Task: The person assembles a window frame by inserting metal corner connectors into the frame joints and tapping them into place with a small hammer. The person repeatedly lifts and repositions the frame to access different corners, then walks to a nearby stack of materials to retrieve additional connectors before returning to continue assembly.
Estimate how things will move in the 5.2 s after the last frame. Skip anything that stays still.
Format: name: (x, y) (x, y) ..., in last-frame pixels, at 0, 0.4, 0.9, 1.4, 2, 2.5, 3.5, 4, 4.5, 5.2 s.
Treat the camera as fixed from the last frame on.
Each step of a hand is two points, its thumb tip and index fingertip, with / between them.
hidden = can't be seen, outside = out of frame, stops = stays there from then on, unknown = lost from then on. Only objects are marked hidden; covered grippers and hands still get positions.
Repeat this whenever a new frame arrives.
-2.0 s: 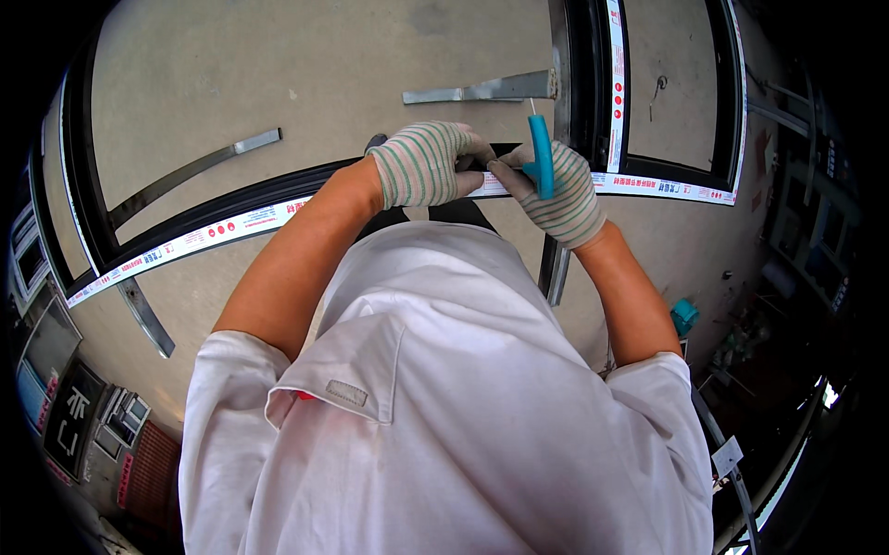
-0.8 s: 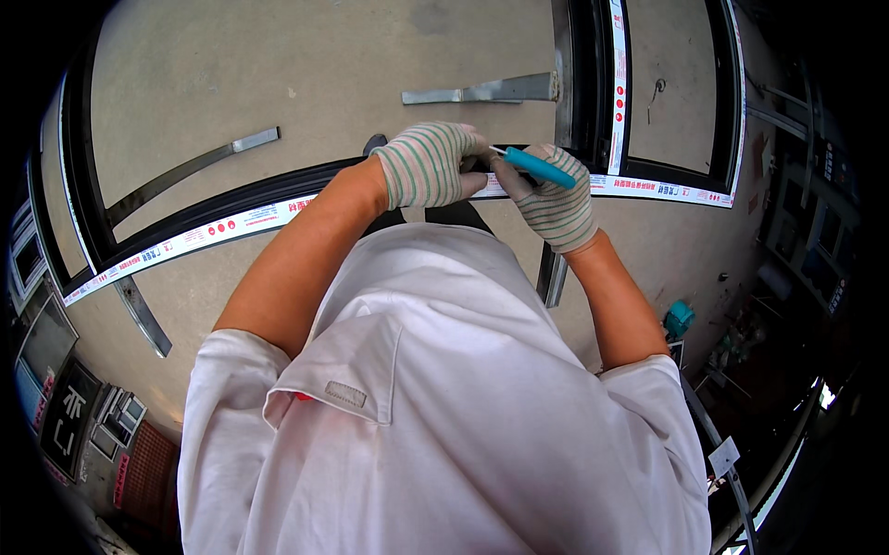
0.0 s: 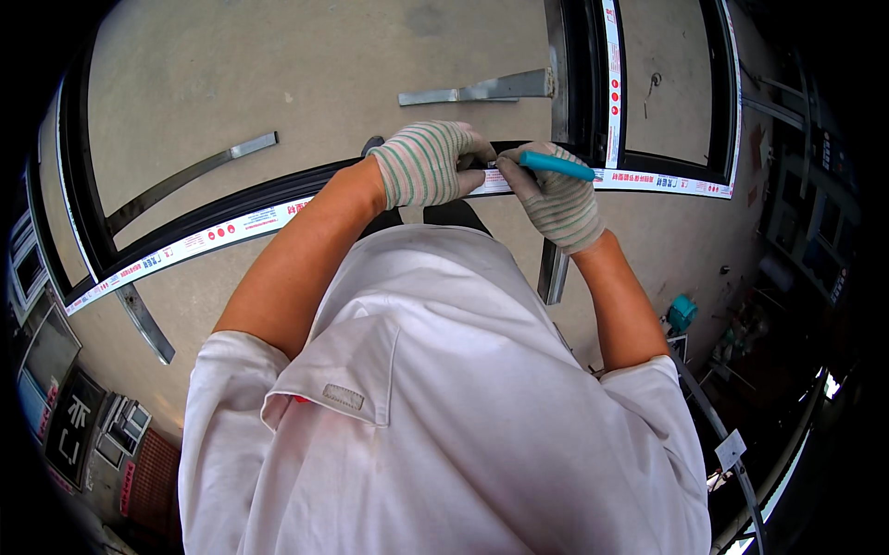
teal T-handle hex key: (550, 165) (548, 171) (552, 173) (561, 172) (561, 171) (543, 166) (413, 220) (243, 202) (129, 213) (136, 215)
small silver metal fitting: hidden hidden (391, 131) (362, 138) (354, 138) (364, 169) (316, 246) (229, 263) (148, 247) (150, 241)
left hand: (477, 177)/(486, 160) (475, 174)/(484, 159) (413, 139)/(426, 127) (378, 145)/(397, 129) (355, 151)/(388, 123) (353, 187)/(400, 155) (314, 264)/(325, 210) (230, 280)/(238, 237) (147, 258)/(149, 243) (152, 253)/(150, 238)
right hand: (500, 166)/(511, 163) (498, 161)/(509, 163) (503, 163)/(513, 161) (511, 163)/(521, 166) (513, 167)/(518, 162) (434, 165)/(438, 156) (322, 248)/(342, 241) (215, 248)/(233, 246) (129, 251)/(144, 239) (134, 249)/(149, 233)

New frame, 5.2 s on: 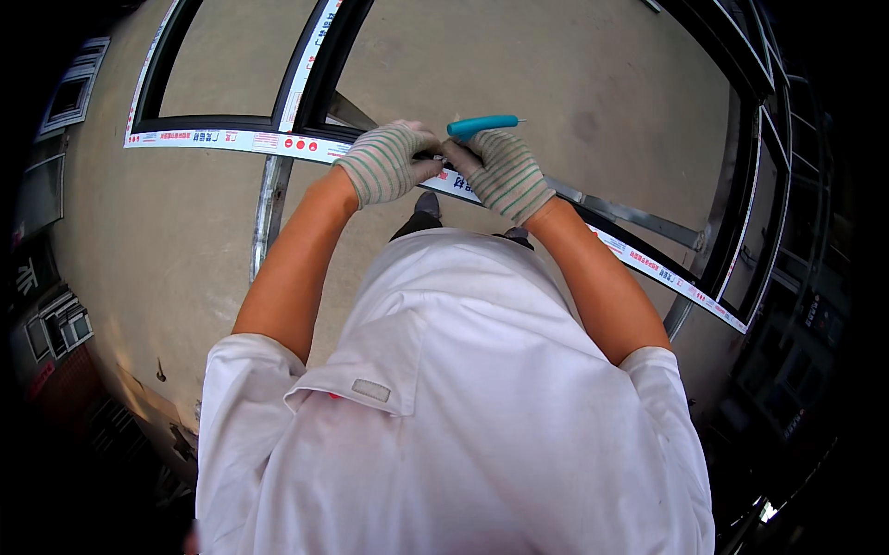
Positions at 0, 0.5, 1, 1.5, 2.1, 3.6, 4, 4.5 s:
teal T-handle hex key: (481, 126) (476, 120) (470, 132) (478, 133) (477, 132) (469, 145) stops
left hand: (436, 172)/(435, 154) (429, 193)/(435, 154) stops

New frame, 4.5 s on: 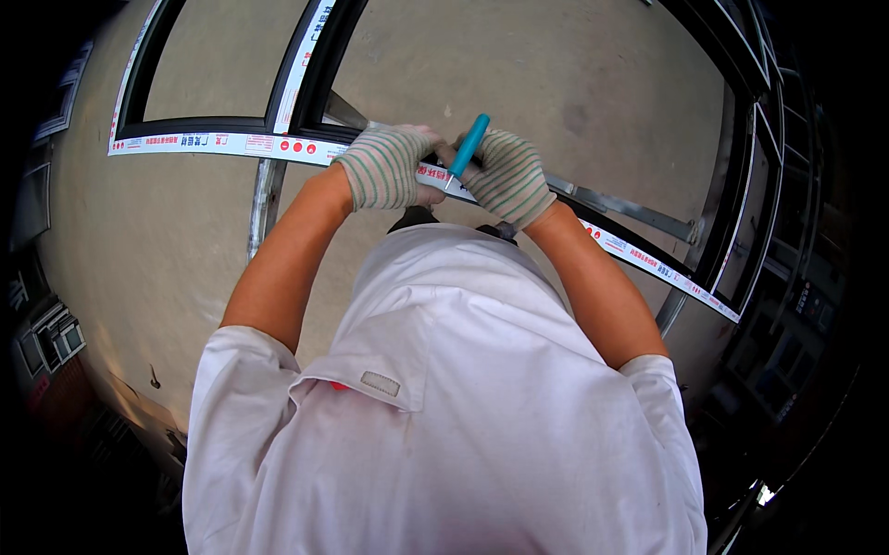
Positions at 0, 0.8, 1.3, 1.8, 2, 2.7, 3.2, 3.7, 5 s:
teal T-handle hex key: (469, 146) (463, 132) (510, 122) (553, 144) (566, 165) (533, 164) (454, 140) (283, 34) (313, 52)
left hand: (435, 196)/(439, 159) (440, 184)/(443, 156) (440, 170)/(444, 163) (418, 155)/(416, 155) (414, 135)/(411, 134) (468, 165)/(462, 149) (479, 144)/(478, 146) (289, 16)/(307, 23) (311, 39)/(303, 41)
right hand: (440, 159)/(456, 154) (439, 147)/(449, 151) (473, 139)/(479, 149) (509, 154)/(511, 161) (539, 171)/(532, 170) (520, 184)/(522, 179) (470, 166)/(478, 158) (510, 15)/(520, 10) unknown

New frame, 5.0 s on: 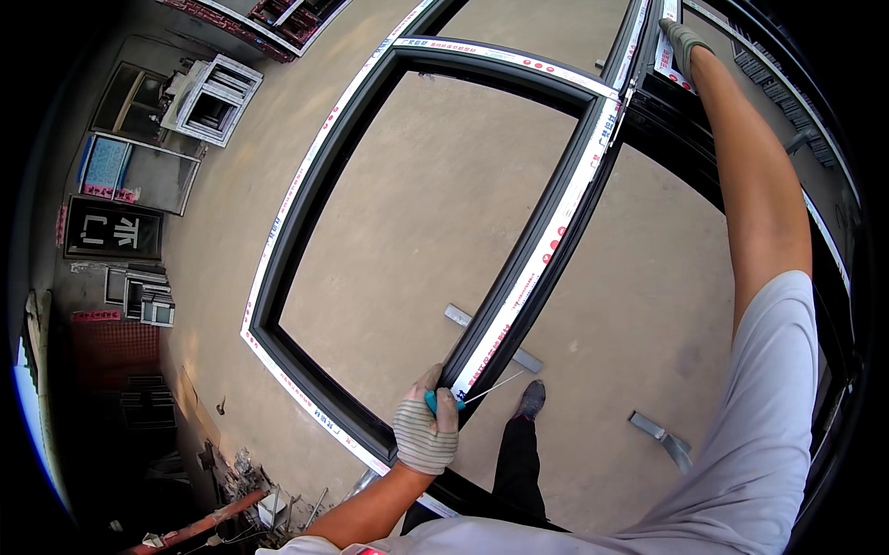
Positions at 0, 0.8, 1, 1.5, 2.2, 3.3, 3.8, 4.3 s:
teal T-handle hex key: (442, 402) (450, 405) (443, 407) (440, 400) (448, 383) (373, 467) hidden outside
black hinged window sash with handle: (778, 132) (785, 114) (797, 122) hidden hidden hidden hidden hidden
left hand: (442, 392)/(436, 372) (449, 395)/(443, 371) (445, 397)/(438, 372) (442, 391)/(433, 370) (450, 380)/(440, 357) (384, 476)/(425, 454) unknown
right hand: (656, 15)/(666, 35) (653, 26)/(669, 40) (646, 21)/(677, 45) (644, 18)/(665, 42) (638, 49)/(663, 68) unknown

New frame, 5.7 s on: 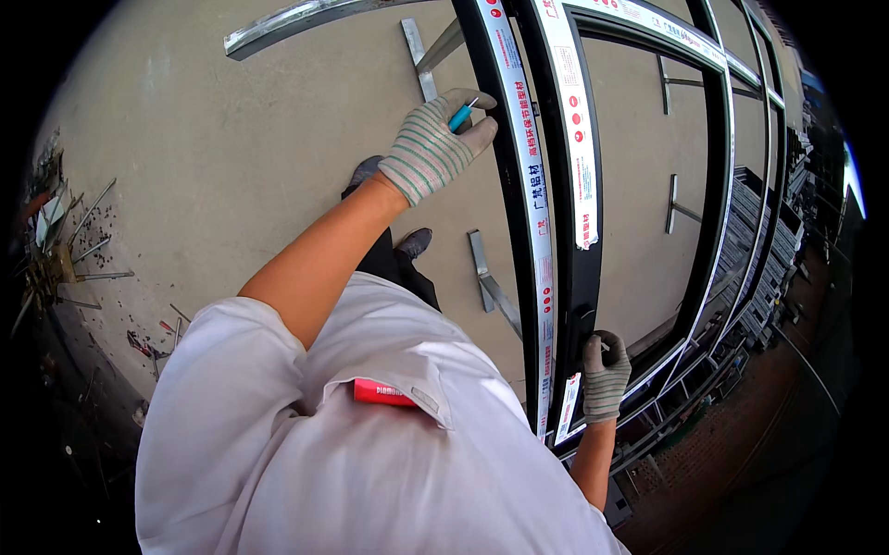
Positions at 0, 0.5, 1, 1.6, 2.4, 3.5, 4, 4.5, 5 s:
teal T-handle hex key: (461, 117) (512, 107) hidden hidden hidden hidden hidden (457, 150) hidden
black hinged window sash with handle: (646, 201) (661, 193) (654, 191) (657, 195) (653, 193) (650, 186) (654, 183) (641, 208) (672, 294)
left hand: (490, 128)/(491, 109) (539, 124)/(521, 86) (534, 115)/(528, 81) (534, 106)/(529, 82) (535, 100)/(530, 73) (539, 120)/(519, 63) (549, 123)/(528, 66) (485, 146)/(484, 106) (613, 277)/(630, 276)
right hand: (590, 337)/(592, 336) (603, 332)/(599, 327) (602, 334)/(598, 329) (602, 335)/(597, 329) (600, 334)/(597, 329) (592, 328)/(591, 322) (597, 329)/(593, 324) (579, 328)/(581, 323) (559, 400)/(575, 408)

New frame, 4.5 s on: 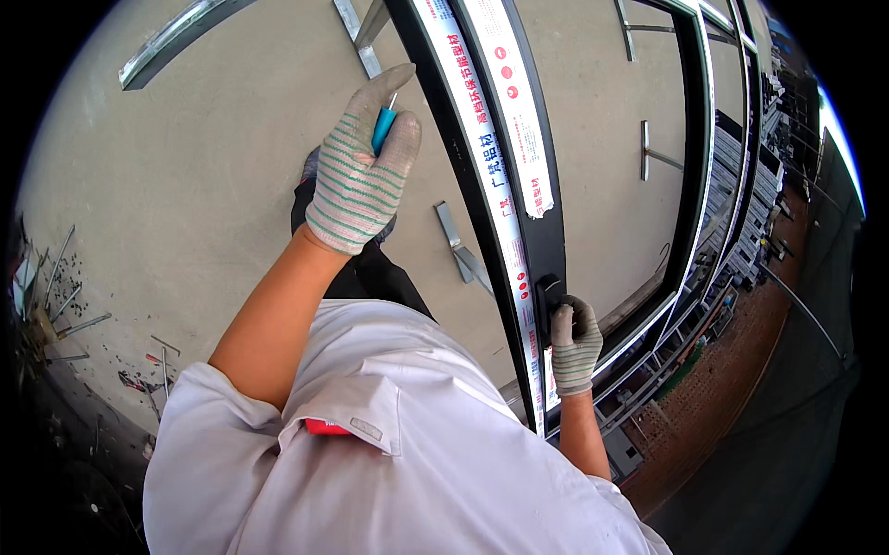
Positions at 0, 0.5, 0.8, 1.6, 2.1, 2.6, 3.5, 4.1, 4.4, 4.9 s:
black hinged window sash with handle: (618, 166) (663, 264) (631, 304) (619, 304) (607, 305) stops
left hand: (417, 119)/(411, 71) (594, 259)/(613, 253) (571, 316)/(583, 296) (547, 289)/(558, 288) (563, 293)/(574, 294) (566, 289)/(578, 292) (563, 295)/(580, 297) (561, 298)/(577, 297) (561, 301)/(580, 300) (564, 294)/(581, 295)
right hand: (560, 305)/(561, 299) (548, 382)/(566, 387) (516, 379)/(524, 390) (529, 373)/(529, 381) (540, 370)/(541, 375) (538, 365)/(540, 364) (515, 372)/(519, 366) (523, 368)/(524, 363) (524, 360)/(526, 353) (529, 385)/(528, 379)

